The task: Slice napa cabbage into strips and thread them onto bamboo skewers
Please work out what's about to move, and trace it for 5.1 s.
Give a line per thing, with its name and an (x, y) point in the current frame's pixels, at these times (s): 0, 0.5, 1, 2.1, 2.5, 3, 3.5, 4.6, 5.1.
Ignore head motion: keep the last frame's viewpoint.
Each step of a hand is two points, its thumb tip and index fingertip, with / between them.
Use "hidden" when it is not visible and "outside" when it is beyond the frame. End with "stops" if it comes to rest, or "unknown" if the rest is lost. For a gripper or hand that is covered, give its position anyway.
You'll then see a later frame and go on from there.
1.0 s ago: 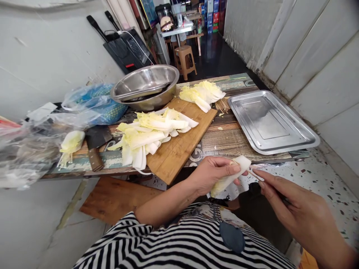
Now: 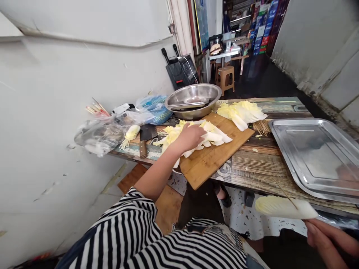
bamboo skewer: hidden hidden (305, 211) (291, 209) (292, 211) (293, 212) (295, 214) (296, 218) (301, 219)
small napa cabbage leaf: hidden hidden (288, 212) (284, 216) (283, 218) (284, 219) (286, 222) (284, 232) (287, 232)
small napa cabbage leaf: hidden hidden (253, 183) (247, 186) (248, 187) (250, 188) (250, 190) (256, 192) (262, 195)
left hand: (203, 137)/(206, 135) (200, 129)/(201, 132) (263, 177)/(265, 178) (257, 173)/(254, 182) (256, 175)/(253, 184) (258, 176)/(255, 186) (258, 176)/(257, 186) (269, 187)/(264, 197) (274, 192)/(272, 198)

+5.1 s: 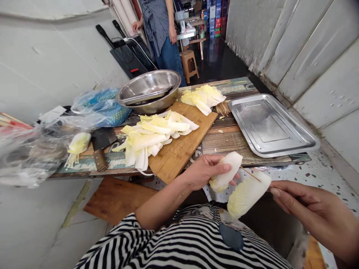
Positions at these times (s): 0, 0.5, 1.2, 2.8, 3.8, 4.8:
bamboo skewer: (257, 179) (260, 184) (255, 182) hidden hidden (248, 165)
small napa cabbage leaf: (249, 194) (253, 198) (246, 198) hidden hidden (244, 175)
small napa cabbage leaf: (227, 171) (228, 176) (236, 183) hidden hidden (238, 162)
long napa cabbage leaf: hidden hidden hidden (185, 124) (198, 150) (214, 154)
left hand: (233, 166)/(235, 170) (237, 172)/(236, 179) (248, 182)/(244, 185) (177, 129)/(186, 125) (211, 124)/(209, 133) (224, 142)/(221, 141)
right hand: (269, 194)/(256, 186) (276, 204)/(261, 190) (260, 192)/(250, 187) unknown

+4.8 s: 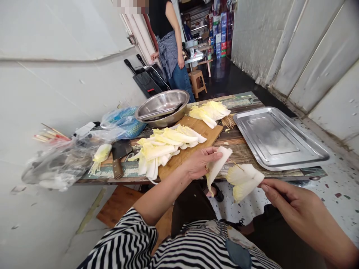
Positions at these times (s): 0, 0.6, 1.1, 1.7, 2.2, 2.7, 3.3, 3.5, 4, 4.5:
bamboo skewer: (251, 177) (254, 178) (255, 176) (258, 181) (249, 172) (248, 156) (236, 177) (236, 177) (232, 170) (227, 170)
small napa cabbage leaf: (248, 188) (249, 190) (247, 189) (250, 192) (236, 174) (239, 137) (236, 159) (236, 157) (229, 154) (229, 154)
small napa cabbage leaf: (241, 174) (242, 176) (240, 175) (243, 178) (231, 165) (233, 132) (228, 156) (227, 155) (221, 153) (221, 152)
long napa cabbage leaf: (218, 165) (219, 164) (223, 165) (227, 165) (219, 158) (222, 129) (218, 156) (217, 155) (212, 154) (212, 154)
left hand: (226, 154)/(225, 153) (228, 155)/(226, 155) (233, 158)/(232, 157) (234, 162)/(232, 163) (227, 155)/(226, 156) (208, 148)/(197, 125) (230, 189)/(227, 167) (228, 186)/(227, 169) (225, 182)/(223, 166) (223, 180)/(223, 167)
right hand: (263, 187)/(255, 185) (264, 187)/(255, 183) (262, 185)/(254, 184) (265, 190)/(257, 186) (263, 188)/(258, 187) (260, 173)/(254, 165) (261, 187)/(246, 177) (260, 186)/(244, 175) (257, 180)/(238, 171) (246, 177)/(232, 170)

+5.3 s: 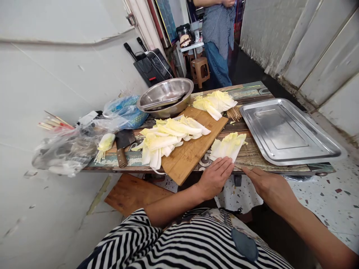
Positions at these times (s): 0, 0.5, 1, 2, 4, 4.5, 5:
bamboo skewer: (237, 166) (236, 169) (236, 169) (263, 157) hidden hidden (258, 155)
small napa cabbage leaf: (237, 147) (238, 151) (238, 151) (243, 166) hidden hidden (247, 164)
small napa cabbage leaf: (228, 146) (229, 148) (229, 148) (238, 154) hidden hidden (241, 154)
long napa cabbage leaf: (218, 149) (219, 146) (218, 148) (230, 138) hidden hidden (229, 146)
napa cabbage leaf: hidden hidden hidden hidden (203, 123) (210, 136) (193, 127)
left hand: (226, 176)/(234, 166) (223, 171)/(228, 156) (223, 173)/(228, 160) (222, 158)/(218, 139) (204, 112)/(204, 119) (218, 127)/(218, 128) (198, 126)/(195, 126)
right hand: (258, 176)/(243, 168) (254, 176)/(240, 167) (254, 175)/(239, 167) (274, 173)/(265, 170) unknown

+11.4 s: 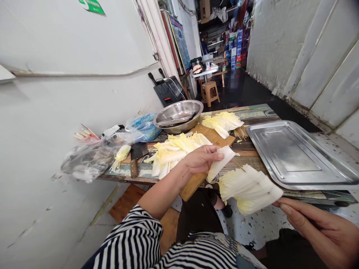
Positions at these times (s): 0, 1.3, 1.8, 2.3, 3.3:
napa cabbage leaf: (220, 162) (224, 163) (227, 163) (228, 164) hidden
left hand: (226, 157)/(226, 156) (229, 160)/(230, 161) (232, 161)/(234, 161) (236, 163)/(236, 163) (219, 156)/(219, 146)

